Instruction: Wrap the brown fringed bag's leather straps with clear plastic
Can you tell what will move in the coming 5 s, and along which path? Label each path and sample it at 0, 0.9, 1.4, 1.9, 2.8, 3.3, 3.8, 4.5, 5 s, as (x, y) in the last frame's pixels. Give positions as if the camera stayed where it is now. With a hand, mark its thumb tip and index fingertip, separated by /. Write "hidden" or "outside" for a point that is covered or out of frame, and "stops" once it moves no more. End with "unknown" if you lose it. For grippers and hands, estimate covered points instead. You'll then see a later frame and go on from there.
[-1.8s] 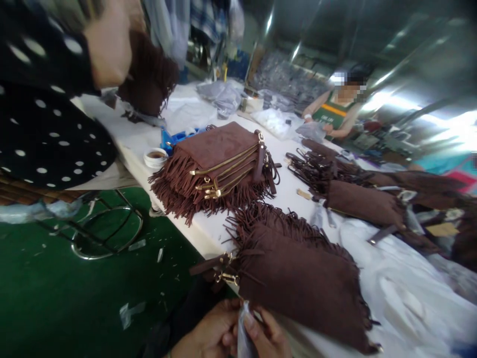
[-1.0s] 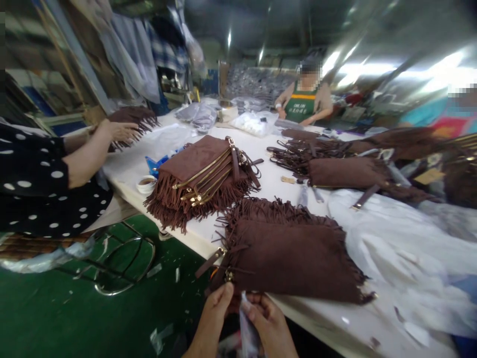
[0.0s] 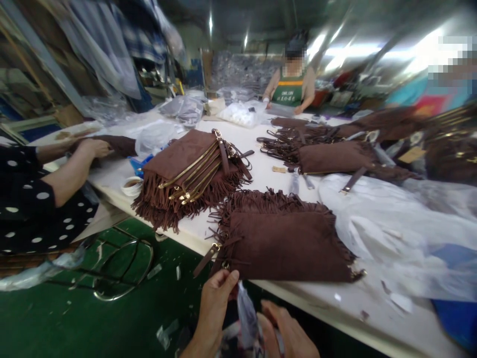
brown fringed suede bag: (282, 241) (285, 240) (284, 242) (283, 239) (259, 218) (272, 217) stops
clear plastic sleeve: (247, 314) (254, 307) (267, 299) (273, 264) stops
translucent plastic bag of sleeves: (376, 229) (376, 229) (376, 229) (376, 229) (376, 229) (394, 236) (383, 239) (387, 245) (374, 232)
left hand: (239, 271)/(235, 285) (237, 265)/(238, 274) (237, 262)/(239, 275) (224, 273)/(225, 262) unknown
right hand: (262, 322)/(261, 304) (257, 285)/(256, 289) (259, 283)/(258, 284) unknown

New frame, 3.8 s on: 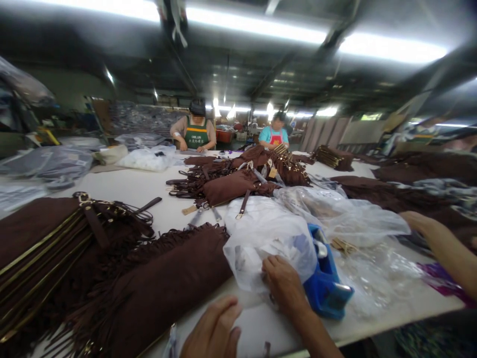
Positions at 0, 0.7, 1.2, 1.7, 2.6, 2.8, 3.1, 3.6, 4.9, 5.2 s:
brown fringed suede bag: (153, 286) (153, 286) (153, 286) (153, 286) (153, 286) (153, 293) (149, 295) (142, 301) (138, 311) (145, 302)
clear plastic sleeve: hidden (260, 310) (238, 341) outside outside outside outside outside outside outside
translucent plastic bag of sleeves: (268, 247) (271, 252) (235, 253) stops
right hand: (267, 270)/(262, 274) (260, 330)/(260, 340) (270, 302)/(273, 313) (208, 347)/outside outside outside outside outside outside outside

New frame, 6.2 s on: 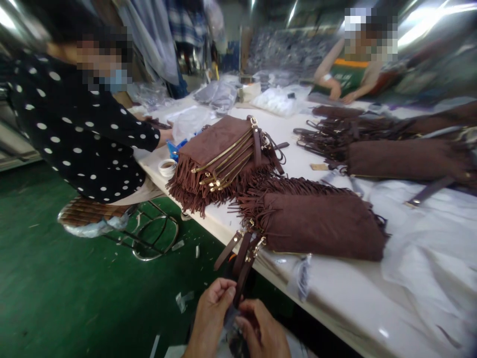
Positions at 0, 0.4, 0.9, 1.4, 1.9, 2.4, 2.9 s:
clear plastic sleeve: (230, 322) (230, 317) (233, 309) (239, 291) (235, 288) (249, 285) (250, 277)
left hand: (236, 286)/(236, 289) (231, 282)/(238, 287) (234, 290)/(243, 303) (242, 287)/(242, 294) (240, 280)/(238, 289) (261, 262)/(260, 268) (261, 261)/(256, 263)
right hand: (242, 319)/(240, 314) (247, 308)/(243, 314) (256, 280)/(251, 286) (266, 276)/(261, 273) (272, 268)/(262, 243) (276, 272)/(262, 247) (266, 280)/(262, 275)

